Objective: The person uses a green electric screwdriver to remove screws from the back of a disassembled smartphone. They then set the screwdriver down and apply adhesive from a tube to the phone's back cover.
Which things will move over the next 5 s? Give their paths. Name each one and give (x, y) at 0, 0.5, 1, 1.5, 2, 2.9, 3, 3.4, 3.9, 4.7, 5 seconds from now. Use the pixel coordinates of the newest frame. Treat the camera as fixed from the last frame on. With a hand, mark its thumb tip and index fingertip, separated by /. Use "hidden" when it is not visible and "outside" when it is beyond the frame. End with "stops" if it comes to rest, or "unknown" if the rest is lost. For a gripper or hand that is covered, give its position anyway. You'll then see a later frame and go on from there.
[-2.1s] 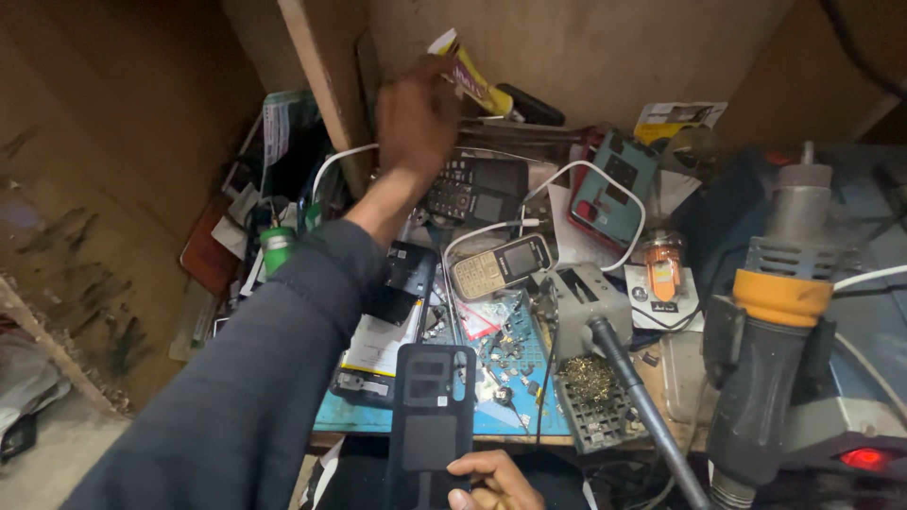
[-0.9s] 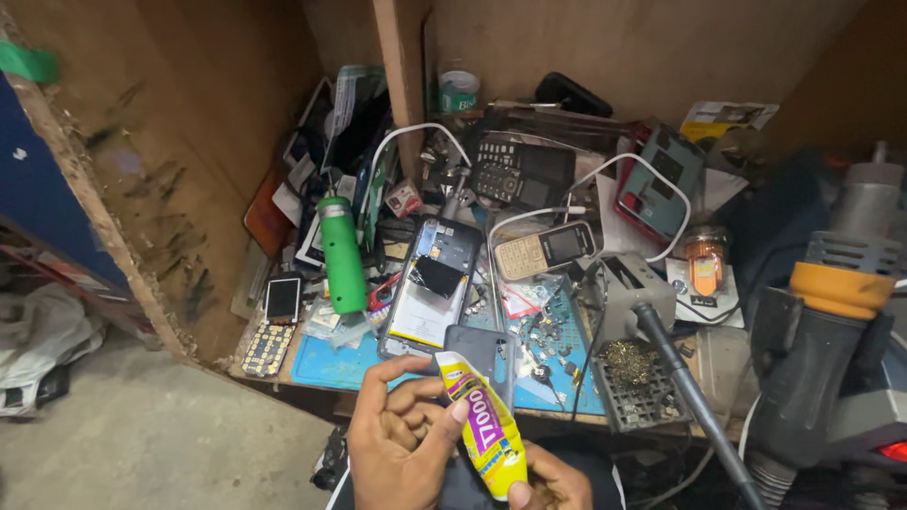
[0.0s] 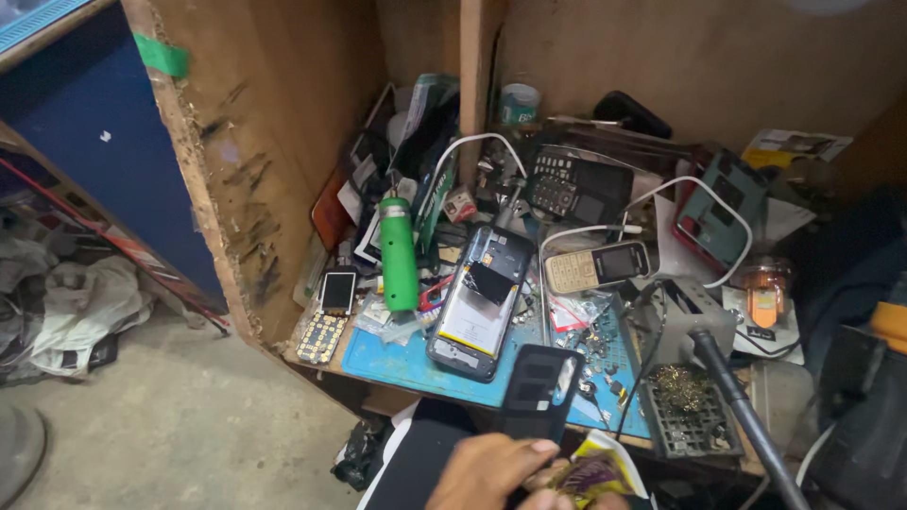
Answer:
grey-blue phone back cover: (536, 404) (501, 427) (465, 418) (476, 418) (469, 414) (542, 398) (543, 400) (529, 409) (534, 410) (554, 430) (526, 432)
yellow T7000 glue tube: (592, 475) (582, 473) (593, 432) (535, 268) (619, 146) (636, 147) stops
black G-21 glue tube: (373, 232) (373, 232) (373, 232) (373, 232) (373, 232) (368, 231) (370, 227) (370, 211) (341, 201) (587, 456) (569, 490)
small black glue cap: hidden hidden hidden hidden hidden hidden hidden hidden hidden (617, 358) (591, 421)
left hand: (553, 478)/(541, 444) (492, 449)/(465, 393) (456, 431)/(433, 382) (467, 434)/(445, 383) (459, 429)/(439, 377) (372, 250)/(362, 211) (373, 249)/(361, 209) (367, 230)/(355, 217) (343, 223)/(327, 216) (507, 452)/(490, 413) (508, 448)/(496, 405)
right hand: (574, 471)/(544, 448) (555, 453)/(531, 434) (566, 445)/(553, 424) (534, 319)/(570, 288) (540, 257)/(548, 218) (548, 413)/(553, 369) (548, 415)/(553, 371) (535, 426)/(537, 384) (545, 426)/(545, 383) (593, 433)/(572, 415) (576, 493)/(564, 445)

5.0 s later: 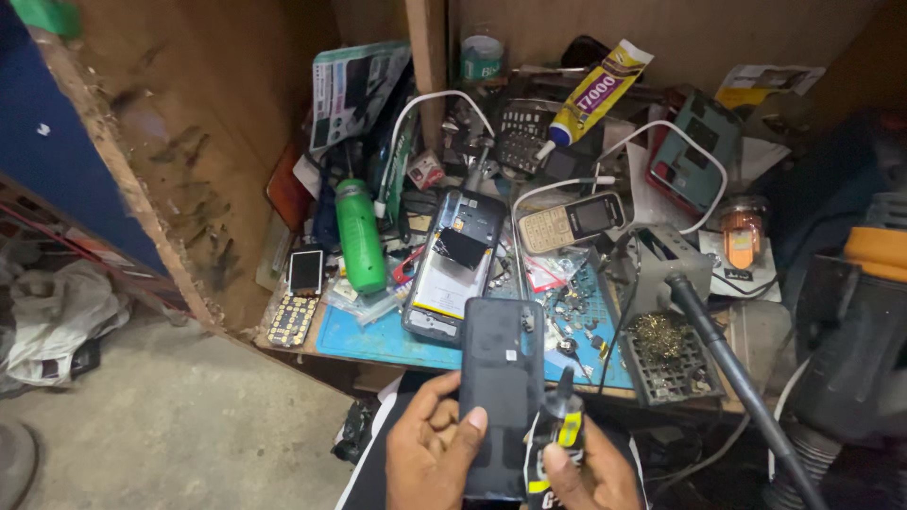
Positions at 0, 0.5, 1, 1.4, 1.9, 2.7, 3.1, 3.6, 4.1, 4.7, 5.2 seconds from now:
grey-blue phone back cover: (502, 398) (521, 341) (526, 341) (542, 349) (541, 335) stops
black G-21 glue tube: (554, 450) (553, 425) (561, 442) (566, 447) (573, 439) (500, 483) (524, 509) outside outside (473, 500) (474, 503)
small black glue cap: (565, 381) (563, 327) (580, 363) (594, 376) (590, 369) (520, 415) (529, 442) (541, 479) (542, 467) (530, 436) (523, 440)
left hand: (480, 416)/(468, 375) (489, 407)/(475, 357) (486, 420)/(473, 386) (492, 426)/(483, 386) (495, 418)/(489, 369) (500, 463)/(509, 424) (534, 507)/(527, 475) (520, 500)/(519, 482) (513, 493)/(510, 474) (502, 460)/(502, 437) (509, 466)/(508, 439)
right hand: (552, 452)/(541, 407) (550, 398)/(538, 368) (560, 431)/(549, 404) (568, 437)/(553, 407) (570, 428)/(568, 396) (551, 471)/(519, 463) (550, 454)/(571, 491) (554, 470)/(550, 492) (555, 465)/(552, 491) (533, 439)/(533, 434) (528, 434)/(531, 423)

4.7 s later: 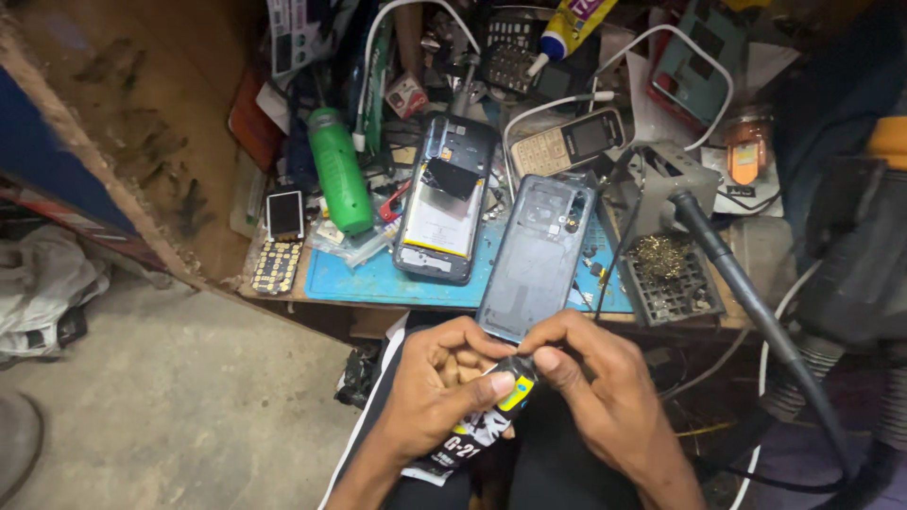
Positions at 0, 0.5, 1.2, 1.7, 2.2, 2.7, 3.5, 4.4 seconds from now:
black G-21 glue tube: (475, 422) (475, 425) (477, 423) (478, 422) (464, 423) (420, 415) (387, 413) (387, 410)
small black glue cap: (530, 356) (523, 361) (529, 358) (544, 348) (568, 335) (480, 327) (413, 315) (281, 266)
left hand: (502, 383)/(501, 360) (509, 388)/(507, 363) (505, 387)/(506, 362) (502, 386)/(501, 363) (483, 387)/(484, 355) (397, 370)/(406, 339) (331, 371)/(371, 357) (315, 370)/(342, 332)
right hand: (533, 358)/(534, 354) (528, 355)/(530, 345) (533, 360)/(534, 345) (553, 341)/(550, 335) (573, 332)/(573, 321) (493, 339)/(494, 316) (426, 327)/(424, 302) (330, 294)/(289, 280)

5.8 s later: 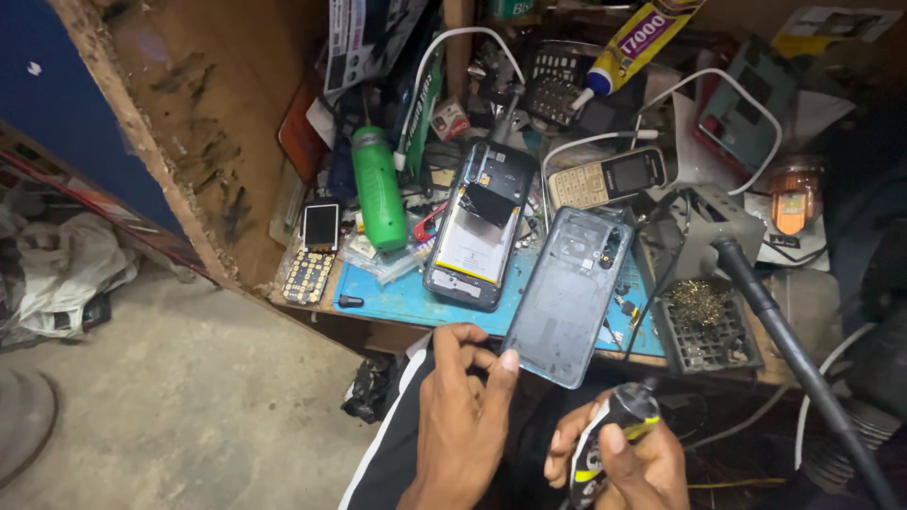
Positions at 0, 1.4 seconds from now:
grey-blue phone back cover: (568, 296) (460, 372)
black G-21 glue tube: (605, 442) (566, 448)
left hand: (510, 353)/(481, 330) (415, 364)/(497, 344)
right hand: (613, 431)/(587, 420) (576, 423)/(556, 383)

